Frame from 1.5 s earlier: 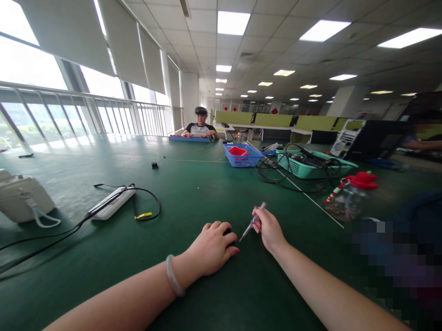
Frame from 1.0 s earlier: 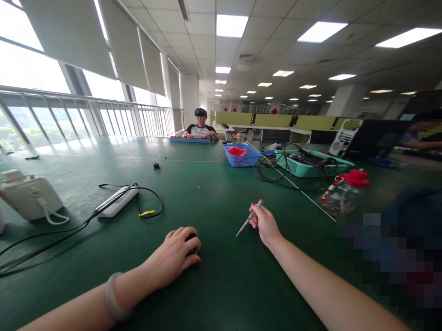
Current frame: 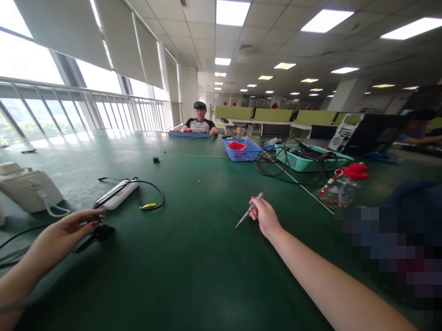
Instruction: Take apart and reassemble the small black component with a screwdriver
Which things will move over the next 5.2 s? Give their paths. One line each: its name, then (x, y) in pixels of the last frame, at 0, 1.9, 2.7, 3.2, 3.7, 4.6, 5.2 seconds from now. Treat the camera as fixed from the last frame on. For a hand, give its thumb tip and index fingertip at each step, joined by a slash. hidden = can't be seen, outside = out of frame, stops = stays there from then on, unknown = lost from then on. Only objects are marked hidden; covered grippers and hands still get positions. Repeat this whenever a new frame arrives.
small screwdriver with clear handle: (250, 210) (248, 211) (248, 211) (248, 210) (248, 211) (253, 195) (248, 212)
black component housing: (88, 239) hidden (87, 225) (103, 234) (103, 237) (228, 215) (223, 214)
black component insert: (104, 233) (104, 233) (104, 233) (112, 232) (114, 233) hidden hidden
left hand: (101, 223)/(101, 213) (115, 220)/(100, 231) (86, 235)/(94, 213) (103, 235)/(120, 217) (105, 237)/(121, 218) (230, 218)/(237, 207) (227, 219)/(228, 208)
right hand: (251, 196)/(251, 204) (249, 198)/(249, 204) (249, 198)/(249, 205) (249, 198)/(249, 205) (249, 198)/(249, 205) (252, 199)/(249, 194) (247, 211)/(243, 211)

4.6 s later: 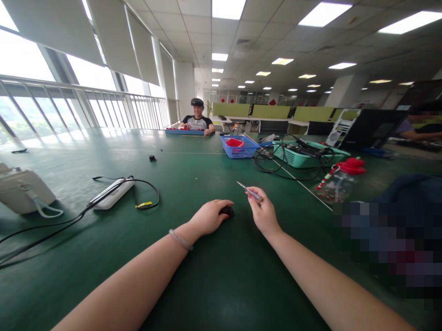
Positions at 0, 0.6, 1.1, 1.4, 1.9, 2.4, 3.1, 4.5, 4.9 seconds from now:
small screwdriver with clear handle: (250, 191) (245, 208) (241, 214) (238, 222) (235, 229) (234, 228) (244, 204) (245, 201) (245, 200)
left hand: (227, 215)/(234, 204) (224, 216)/(226, 205) (225, 216)/(227, 206) (224, 216)/(227, 205) (224, 216)/(227, 205) (223, 215)/(226, 203) (225, 216)/(226, 206) stops
right hand: (250, 195)/(247, 190) (244, 207)/(240, 208) (242, 214)/(237, 215) (238, 225)/(233, 224) (234, 234)/(230, 230) (230, 229)/(228, 225) (247, 198)/(245, 200) (250, 196)/(247, 199) (250, 196)/(246, 198)

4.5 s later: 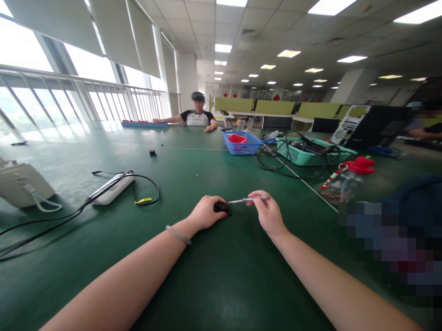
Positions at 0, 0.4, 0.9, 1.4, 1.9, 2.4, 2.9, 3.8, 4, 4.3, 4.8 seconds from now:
left hand: (225, 214)/(226, 205) (226, 214)/(226, 205) (225, 222)/(227, 211) (226, 225)/(226, 213) (227, 225)/(225, 213) (227, 225)/(226, 213) (227, 224)/(228, 212) (228, 219)/(232, 205) stops
right hand: (254, 194)/(250, 197) (253, 194)/(248, 196) (255, 193)/(254, 191) (253, 192)/(255, 189) (251, 193)/(254, 194) (249, 196)/(251, 190) (252, 195)/(253, 192) (254, 193)/(257, 193) stops

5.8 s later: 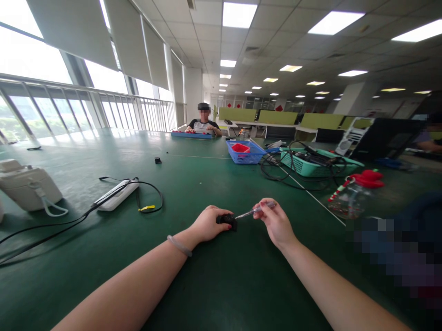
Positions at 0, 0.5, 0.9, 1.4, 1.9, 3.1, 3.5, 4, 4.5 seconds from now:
small screwdriver with clear handle: (255, 211) (248, 219) (239, 236) (235, 238) (232, 244) (233, 240) (235, 240) stops
black component housing: (226, 221) (222, 214) stops
left hand: (230, 226)/(234, 214) (226, 219)/(227, 209) stops
right hand: (261, 203)/(261, 204) (246, 221)/(244, 224) (235, 241)/(231, 239) (229, 246)/(228, 243) (225, 248)/(229, 249) (227, 241)/(232, 245) (228, 241)/(233, 246) stops

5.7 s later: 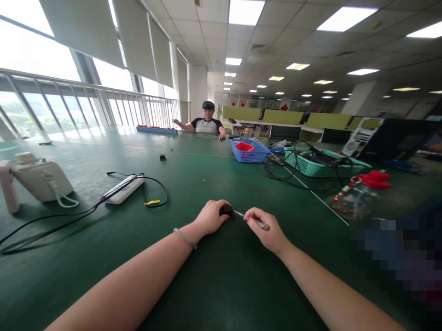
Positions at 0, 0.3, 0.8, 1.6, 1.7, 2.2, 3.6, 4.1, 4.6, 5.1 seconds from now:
small screwdriver with clear handle: (252, 220) (247, 230) (245, 234) (241, 233) (241, 234) (242, 234) (258, 214) (252, 216) (249, 197) (250, 203)
right hand: (247, 219)/(246, 223) (242, 229)/(241, 232) (239, 231)/(238, 234) (234, 231)/(233, 234) (233, 231)/(232, 233) (235, 231)/(235, 234) (252, 211)/(250, 217) (247, 212)/(250, 218) (247, 184)/(248, 199) (248, 189)/(249, 204)

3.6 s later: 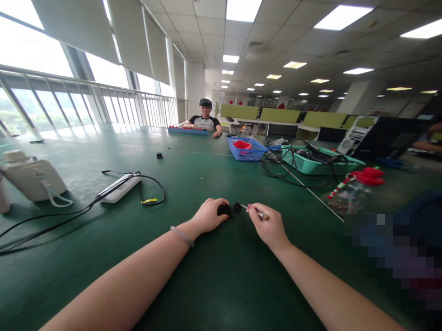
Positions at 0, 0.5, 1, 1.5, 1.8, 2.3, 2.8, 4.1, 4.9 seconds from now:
small screwdriver with clear handle: (255, 211) (249, 213) (247, 195) (248, 201) (249, 202) (243, 210) (244, 205) (236, 214) (244, 205)
right hand: (250, 208)/(247, 215) (245, 209)/(248, 215) (245, 182)/(246, 196) (245, 187)/(246, 201) (250, 188)/(250, 203) (233, 200)/(243, 213) (239, 192)/(243, 208) (227, 208)/(236, 219) (234, 197)/(239, 209)

